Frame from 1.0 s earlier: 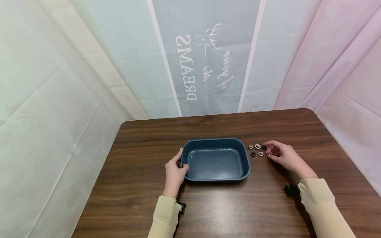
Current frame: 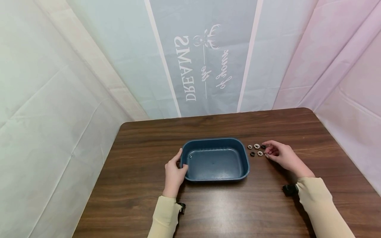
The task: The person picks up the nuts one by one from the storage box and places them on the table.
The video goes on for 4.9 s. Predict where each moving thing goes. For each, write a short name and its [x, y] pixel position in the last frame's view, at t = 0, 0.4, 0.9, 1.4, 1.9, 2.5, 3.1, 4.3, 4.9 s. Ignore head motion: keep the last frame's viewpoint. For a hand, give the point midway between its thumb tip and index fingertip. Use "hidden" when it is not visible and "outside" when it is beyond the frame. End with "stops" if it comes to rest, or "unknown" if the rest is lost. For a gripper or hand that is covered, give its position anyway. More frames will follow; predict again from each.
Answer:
right hand: [270, 151] [269, 151] [269, 151] [270, 152] [271, 150] [262, 146] [248, 141] [222, 141] [211, 143]

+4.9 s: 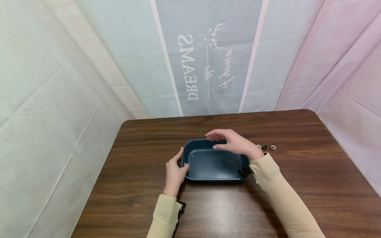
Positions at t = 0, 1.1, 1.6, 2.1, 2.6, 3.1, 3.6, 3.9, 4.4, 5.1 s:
medium silver nut: [192, 156] [192, 156] [192, 156] [192, 156] [192, 159] [192, 162] stops
right hand: [213, 143] [200, 150] [197, 154] [196, 156] [195, 159] [195, 163] [196, 165] stops

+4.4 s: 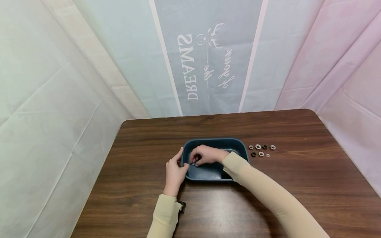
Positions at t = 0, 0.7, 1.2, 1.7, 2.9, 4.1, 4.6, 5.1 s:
medium silver nut: [193, 164] [194, 165] [194, 165] [194, 162] [193, 155] [200, 153] [206, 151] [213, 147]
right hand: [196, 166] [196, 166] [196, 166] [196, 164] [195, 156] [202, 155] [209, 153] [215, 150]

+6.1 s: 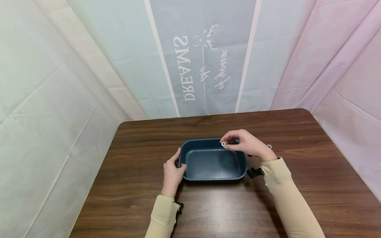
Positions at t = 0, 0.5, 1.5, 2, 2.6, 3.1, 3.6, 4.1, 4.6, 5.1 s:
medium silver nut: [224, 144] [231, 144] [249, 148] [255, 150] [264, 150] [268, 152] [270, 153] stops
right hand: [227, 146] [235, 146] [252, 150] [259, 152] [268, 152] [272, 154] [274, 155] stops

